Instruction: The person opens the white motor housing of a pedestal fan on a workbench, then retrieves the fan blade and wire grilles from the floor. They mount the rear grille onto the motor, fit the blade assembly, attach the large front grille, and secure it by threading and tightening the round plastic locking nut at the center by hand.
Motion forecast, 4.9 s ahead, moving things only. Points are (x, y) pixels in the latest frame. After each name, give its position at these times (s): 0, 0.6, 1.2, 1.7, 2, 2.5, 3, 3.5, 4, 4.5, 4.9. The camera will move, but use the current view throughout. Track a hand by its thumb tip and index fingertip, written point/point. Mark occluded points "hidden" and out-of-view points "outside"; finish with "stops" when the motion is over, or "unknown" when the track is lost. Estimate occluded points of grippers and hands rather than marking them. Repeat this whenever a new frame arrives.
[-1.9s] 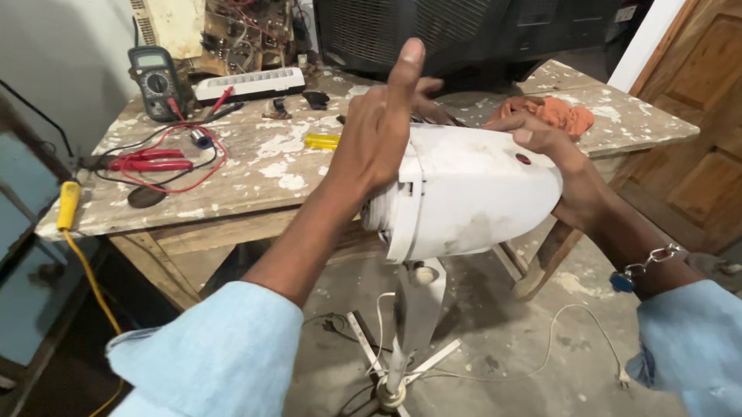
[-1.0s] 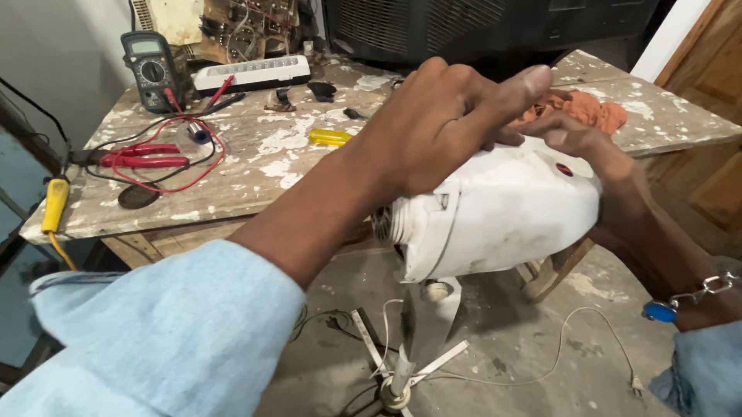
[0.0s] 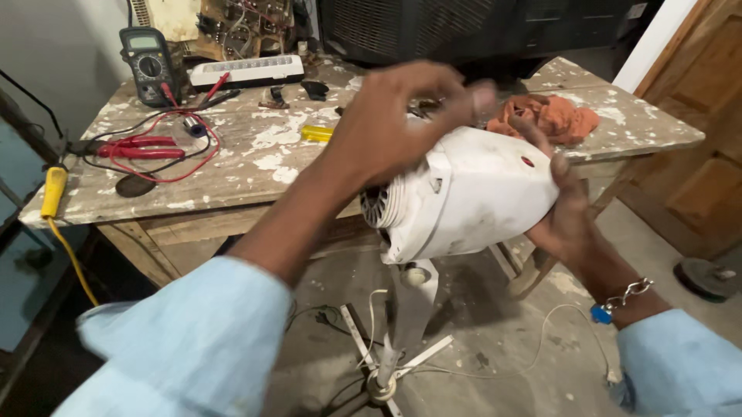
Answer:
white pedestal fan motor housing: (464, 193) (467, 193) (484, 195) (455, 196) (458, 202) (458, 202) (455, 205) (448, 202) (456, 199) (466, 200) (463, 195)
left hand: (490, 111)/(454, 87) (446, 206)/(427, 113) (438, 266)/(412, 111) (404, 271)/(366, 120) (410, 268)/(369, 122) (411, 269)/(366, 123) (409, 268)/(366, 123) (398, 271)/(363, 123) (352, 212)/(351, 184) (349, 197)/(346, 185) (345, 159)/(344, 203)
right hand: (565, 152)/(511, 115) (548, 177)/(509, 127) (486, 247)/(482, 209) (474, 249)/(475, 197) (527, 172)/(604, 63) (480, 238)/(501, 142) (483, 231)/(519, 161) (494, 202)/(531, 116) (538, 196)/(503, 179) (550, 200)/(512, 184) (547, 197)/(511, 188)

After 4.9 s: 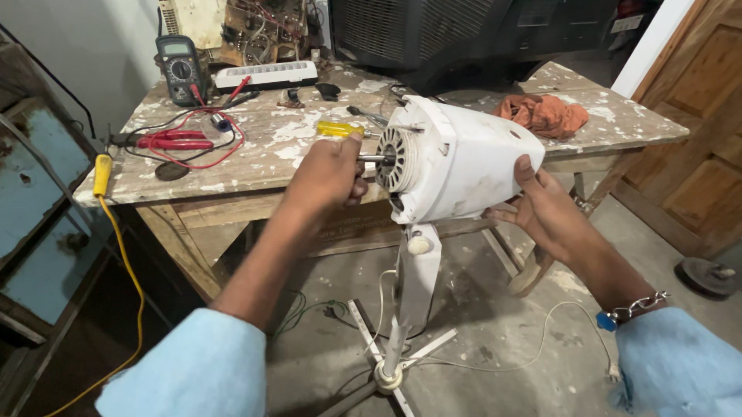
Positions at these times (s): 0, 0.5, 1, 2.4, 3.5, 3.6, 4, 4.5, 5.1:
white pedestal fan motor housing: (458, 160) (458, 159) (458, 160) (457, 157) (468, 163) (471, 167) (480, 166) (443, 149) (432, 130)
left hand: (359, 128)/(357, 167) (340, 162)/(357, 151) (357, 174)/(366, 148) (356, 179)/(346, 151) (361, 159)/(340, 165) (367, 172)/(350, 152) (374, 183)/(371, 160) (377, 196)/(377, 179) (437, 209)/(432, 197)
right hand: (526, 158)/(500, 159) (526, 157)/(501, 157) (524, 156)/(504, 158) (525, 157)/(509, 153) (535, 168)/(528, 166) (541, 172)/(533, 167) (520, 214)/(546, 151) (432, 198)/(475, 117) (462, 184)/(485, 105)

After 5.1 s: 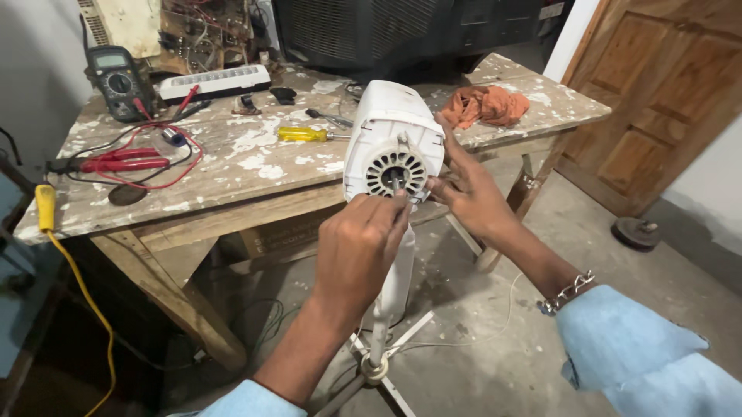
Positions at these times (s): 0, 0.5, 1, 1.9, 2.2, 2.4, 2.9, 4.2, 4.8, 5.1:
white pedestal fan motor housing: (394, 139) (422, 153) (462, 164) hidden hidden hidden hidden hidden hidden hidden
left hand: (407, 212)/(402, 202) (492, 228)/(487, 201) (642, 218)/(652, 176) outside outside outside outside outside outside outside
right hand: (425, 185)/(438, 113) (473, 192)/(483, 129) (658, 213)/(690, 157) outside outside unknown

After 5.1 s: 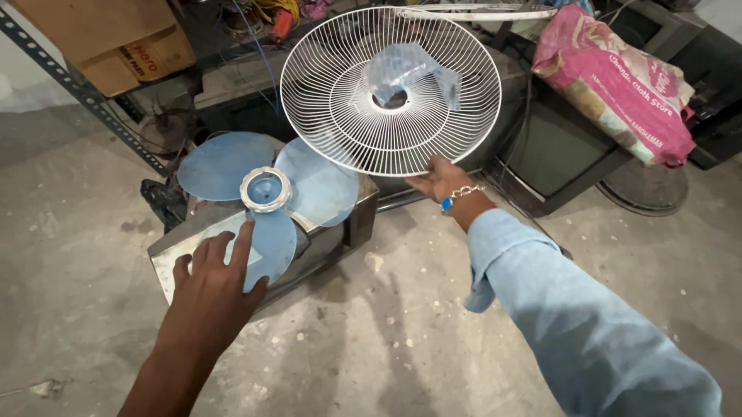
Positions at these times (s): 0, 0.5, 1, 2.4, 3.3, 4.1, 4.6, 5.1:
white wire fan grille: (390, 93) (344, 69) (88, 154) outside (19, 271) (135, 230) (96, 242) (87, 253)
clear bluish plastic bag: (408, 72) (363, 33) (80, 91) outside (280, 114) (398, 87) (320, 244) (320, 244)
left hand: (264, 285)/(248, 221) (234, 282)/(186, 225) outside/(20, 302) outside outside (25, 351)/(72, 367) outside/(46, 388) (20, 382)/(57, 388)
right hand: (428, 158)/(417, 159) (416, 148)/(405, 150) (296, 174)/(284, 180) (7, 298)/outside (321, 67)/(313, 45) (438, 97)/(421, 83) (295, 200)/(280, 171) (287, 191)/(288, 189)

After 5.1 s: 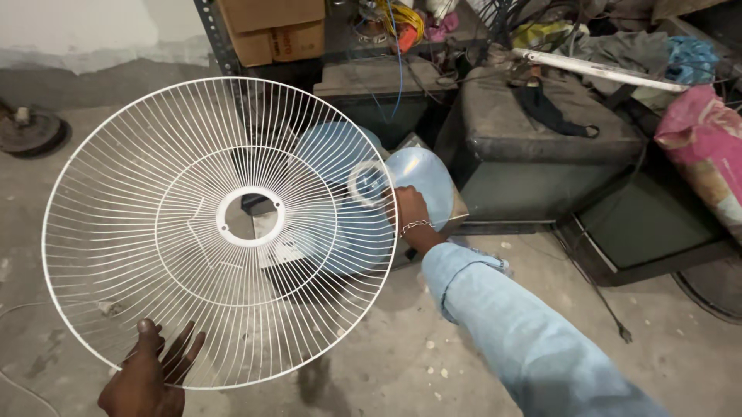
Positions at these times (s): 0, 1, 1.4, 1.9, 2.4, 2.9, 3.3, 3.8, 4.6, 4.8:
white wire fan grille: (238, 222) (312, 190) (327, 191) (328, 190) (331, 186) (333, 176) (333, 176) (333, 176) hidden hidden
white plastic locking ring: (370, 183) (474, 166) (485, 176) (434, 187) (405, 187) (319, 185) (77, 228) outside hidden hidden
left hand: (143, 325)/(162, 338) (239, 263)/(249, 263) (261, 263)/(263, 249) (271, 272)/(255, 256) (277, 268)/(242, 250) (255, 230)/(231, 215) (93, 216)/(105, 194) outside unknown
right hand: (390, 204)/(390, 203) (450, 186)/(456, 181) (461, 192)/(469, 189) (455, 188)/(453, 171) (425, 181)/(426, 175) (322, 176)/(320, 184) (156, 271)/(122, 226) outside unknown

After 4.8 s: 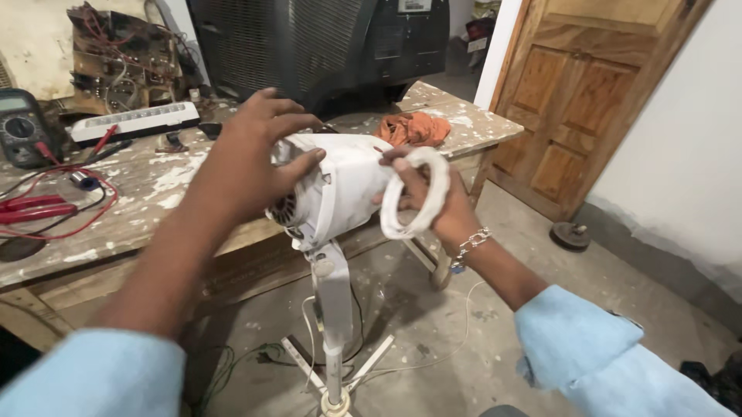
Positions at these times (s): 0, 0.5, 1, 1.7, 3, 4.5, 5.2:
white pedestal fan motor housing: (336, 185) (315, 185) (306, 176) (277, 179) (274, 170) stops
white plastic locking ring: (415, 193) (362, 207) (365, 195) (341, 185) (295, 205) (292, 205) (287, 213)
left hand: (318, 157)/(317, 124) (313, 153)/(305, 139) (313, 150)/(293, 153) (273, 159)/(249, 161) (283, 210)/(258, 143) (278, 209)/(254, 145) (283, 209)/(253, 151)
right hand: (400, 163)/(388, 158) (339, 174)/(329, 148) (338, 170)/(325, 142) (376, 170)/(371, 142) (321, 200)/(320, 164) (331, 200)/(311, 168) (330, 210)/(280, 169)

